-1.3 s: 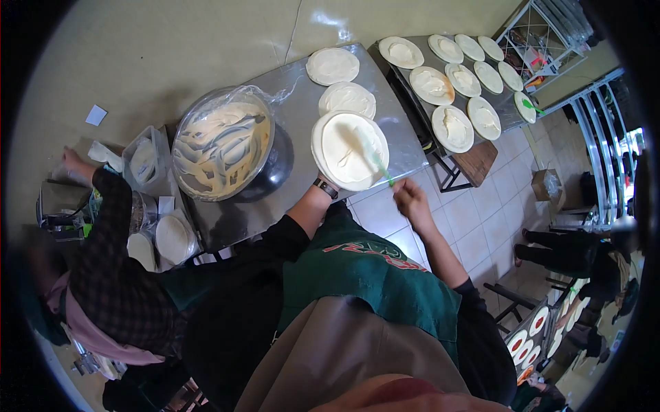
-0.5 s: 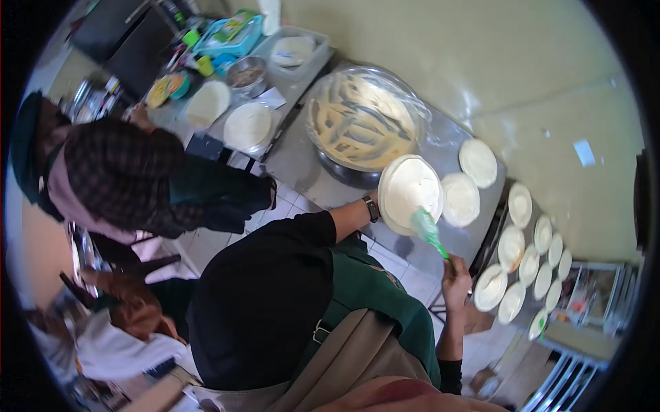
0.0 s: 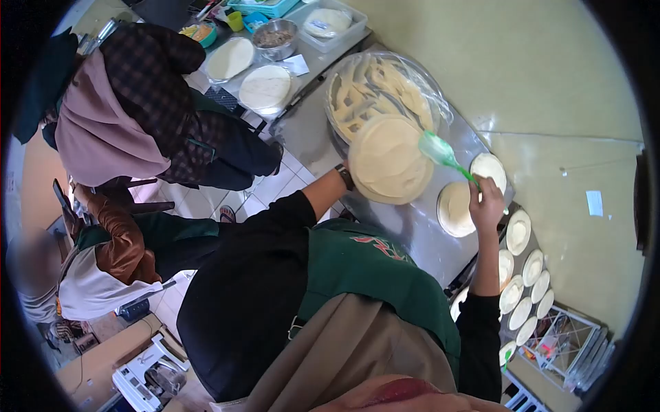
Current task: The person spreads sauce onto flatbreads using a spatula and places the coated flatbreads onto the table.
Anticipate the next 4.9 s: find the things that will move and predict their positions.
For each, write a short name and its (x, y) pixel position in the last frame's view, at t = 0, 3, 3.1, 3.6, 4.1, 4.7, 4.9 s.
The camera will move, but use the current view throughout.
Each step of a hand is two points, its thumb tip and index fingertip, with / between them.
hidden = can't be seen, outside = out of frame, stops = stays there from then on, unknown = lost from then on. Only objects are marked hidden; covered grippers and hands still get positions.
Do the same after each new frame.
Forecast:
green spatula: (453, 163) (450, 260) (421, 273) (433, 268) (477, 256) (470, 239) (430, 269)
right hand: (470, 186)/(470, 179) (443, 286)/(442, 284) (428, 294)/(427, 291) (447, 286)/(450, 282) (487, 275)/(489, 271) (476, 264)/(478, 262) (441, 291)/(442, 290)

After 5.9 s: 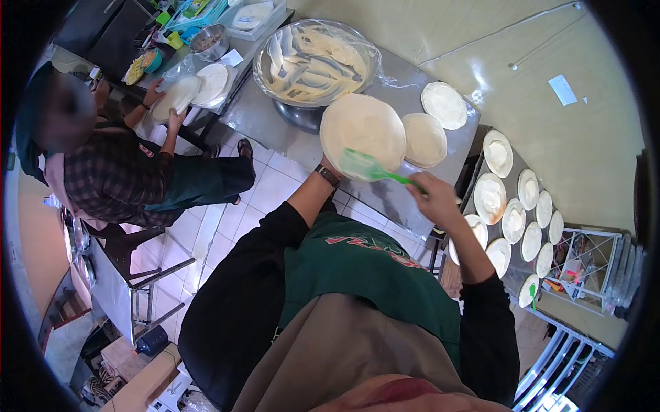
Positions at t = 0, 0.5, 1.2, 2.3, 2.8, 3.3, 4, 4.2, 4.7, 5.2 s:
green spatula: (385, 174) (403, 180) (418, 151) (426, 181) (433, 176) (395, 195) (436, 193) (463, 182) (464, 199) (451, 185)
round flatbread with white sauce: (363, 137) (366, 135) hidden hidden hidden hidden hidden hidden hidden (406, 188)
right hand: (414, 185)/(417, 181) (433, 189)/(435, 185) (454, 157)/(457, 150) (435, 211)/(431, 210) (443, 203)/(439, 202) (410, 219)/(408, 219) (457, 208)/(460, 204) (481, 202)/(483, 200) (476, 219)/(478, 217) (465, 210)/(468, 208)

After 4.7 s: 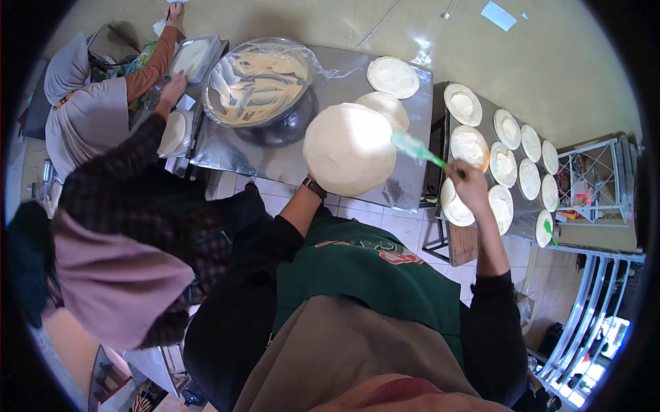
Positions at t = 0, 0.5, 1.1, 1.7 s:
green spatula: (429, 156) (401, 145) (454, 207) (458, 234)
round flatbread with white sauce: hidden (371, 166) (358, 169) (383, 172)
right hand: (448, 171)/(451, 169) (426, 164)/(428, 161) (466, 218)/(467, 222) (459, 255)/(458, 259)

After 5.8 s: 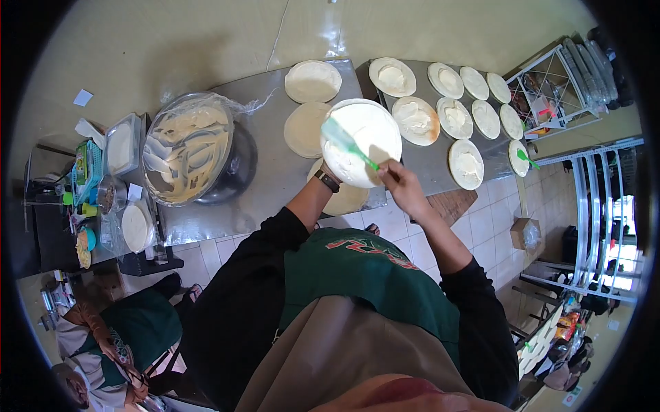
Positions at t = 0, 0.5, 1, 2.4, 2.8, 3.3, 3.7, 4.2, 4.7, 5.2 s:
green spatula: (358, 151) (392, 160) (421, 152) (304, 179) (254, 213) (211, 174) (224, 178) (238, 225) (298, 200) (385, 145)
round flatbread with white sauce: hidden hidden hidden hidden (228, 198) (219, 238) hidden hidden hidden hidden
right hand: (384, 172)/(384, 172) (429, 173)/(426, 162) (443, 172)/(444, 169) (331, 197)/(329, 199) (280, 219)/(283, 220) (222, 177)/(226, 178) (242, 181)/(241, 176) (266, 231)/(266, 225) (330, 200)/(326, 194) (412, 154)/(407, 146)

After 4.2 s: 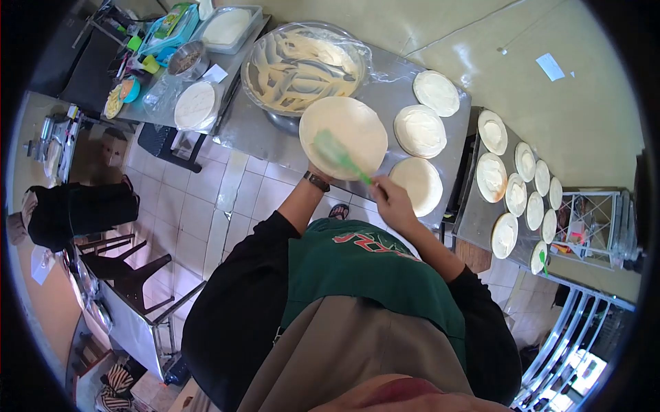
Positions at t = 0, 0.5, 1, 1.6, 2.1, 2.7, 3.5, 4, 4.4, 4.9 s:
green spatula: (349, 165) (422, 179) (499, 182) (516, 213) (527, 234) (487, 273) (506, 315) (513, 297) (514, 262) (516, 255)
right hand: (374, 186)/(375, 181) (448, 195)/(448, 189) (511, 200)/(512, 193) (521, 237)/(522, 235) (529, 256)/(527, 254) (488, 290)/(487, 287) (501, 323)/(498, 319) (509, 306)/(506, 303) (510, 275)/(508, 274) (513, 268)/(512, 268)

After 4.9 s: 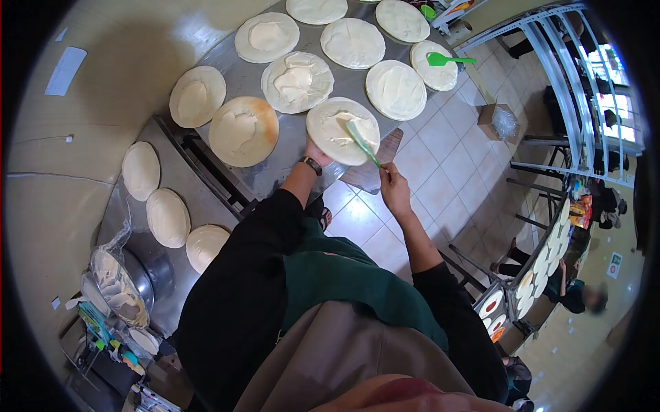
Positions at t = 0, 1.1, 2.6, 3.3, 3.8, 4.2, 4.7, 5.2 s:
green spatula: (368, 150) (320, 276) (181, 316) (193, 328) (193, 298) (184, 307) (204, 319) (179, 298)
right hand: (382, 172)/(383, 170) (353, 284)/(349, 280) (204, 329)/(203, 328) (213, 333)/(204, 331) (217, 316)/(215, 310) (207, 321)/(206, 317) (225, 330)/(224, 325) (200, 312)/(200, 308)

